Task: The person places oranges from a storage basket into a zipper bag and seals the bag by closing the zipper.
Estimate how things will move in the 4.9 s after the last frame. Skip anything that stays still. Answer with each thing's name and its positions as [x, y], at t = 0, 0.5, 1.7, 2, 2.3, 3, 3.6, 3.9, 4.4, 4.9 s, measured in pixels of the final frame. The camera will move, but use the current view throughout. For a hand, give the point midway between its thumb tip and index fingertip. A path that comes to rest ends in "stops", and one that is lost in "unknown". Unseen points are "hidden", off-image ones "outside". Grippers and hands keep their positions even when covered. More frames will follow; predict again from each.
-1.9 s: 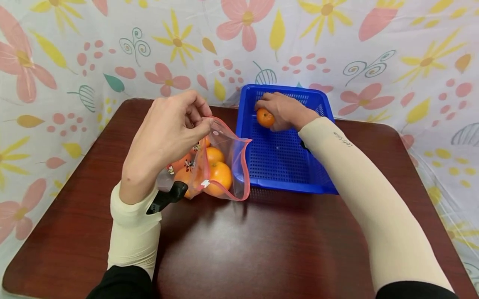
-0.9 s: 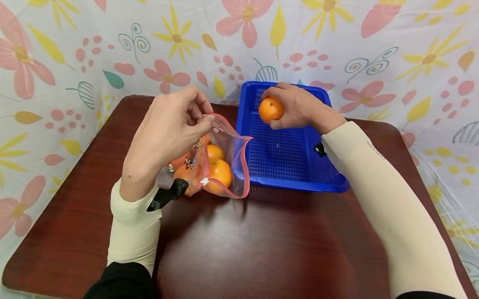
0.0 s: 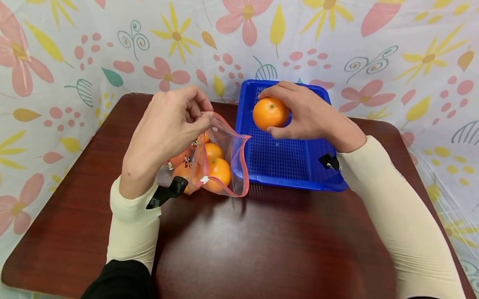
orange: hidden [261, 119] [220, 144] [216, 142] [211, 145] [207, 141] [205, 138] [205, 140] hidden hidden
clear zipper bag with red seal: hidden [206, 159] [199, 156] [196, 154] stops

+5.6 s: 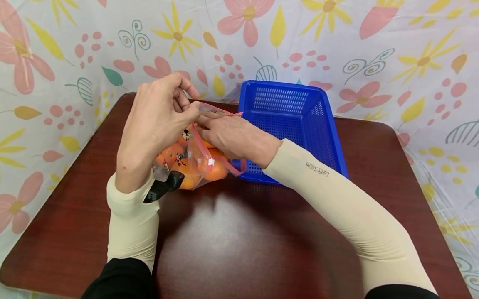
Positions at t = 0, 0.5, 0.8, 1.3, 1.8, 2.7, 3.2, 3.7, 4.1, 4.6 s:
orange: hidden [205, 141] [208, 140] [212, 142] [213, 153] [214, 181] [222, 195] [238, 202] [266, 202] [295, 197]
clear zipper bag with red seal: [195, 153] [194, 155] [193, 155] [196, 159] [197, 167] [189, 200] [192, 212] [211, 222] [241, 219] [270, 209]
left hand: [202, 103] [200, 105] [199, 107] [198, 112] [199, 122] [190, 158] unknown
right hand: [210, 136] [213, 140] [219, 142] [240, 134] [243, 147] [241, 181] [253, 187] [277, 186] [312, 185] [358, 184]

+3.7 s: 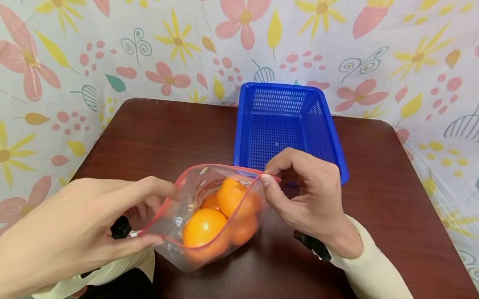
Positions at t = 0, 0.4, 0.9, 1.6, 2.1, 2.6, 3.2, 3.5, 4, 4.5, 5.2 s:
orange: [238, 197] [264, 195] [292, 190] [325, 198] [330, 194] [331, 197] [344, 205] [336, 209] [338, 209] [344, 206] [320, 202]
clear zipper bag with red seal: [212, 216] [240, 212] [268, 202] [292, 197] [296, 193] [296, 195] [304, 199] [308, 201] [308, 203] [300, 209] [286, 209]
left hand: [170, 223] [197, 210] [211, 181] [236, 161] [240, 156] [238, 161] [237, 163] [236, 167] [233, 170] [229, 173] [220, 173]
right hand: [274, 179] [307, 178] [353, 176] [388, 173] [390, 164] [392, 153] [267, 165] [243, 158] [246, 162] [259, 167] [310, 173]

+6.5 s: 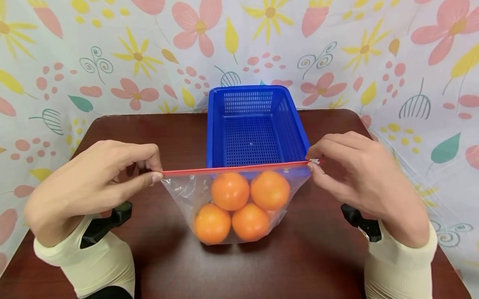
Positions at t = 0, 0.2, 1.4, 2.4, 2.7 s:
orange: [270, 190] [265, 189] [203, 185] [184, 153] hidden
clear zipper bag with red seal: [237, 202] [232, 201] [162, 195] [149, 159] hidden
left hand: [164, 180] [159, 181] [77, 158] [80, 128] unknown
right hand: [317, 164] [308, 168] [245, 161] [213, 120] unknown

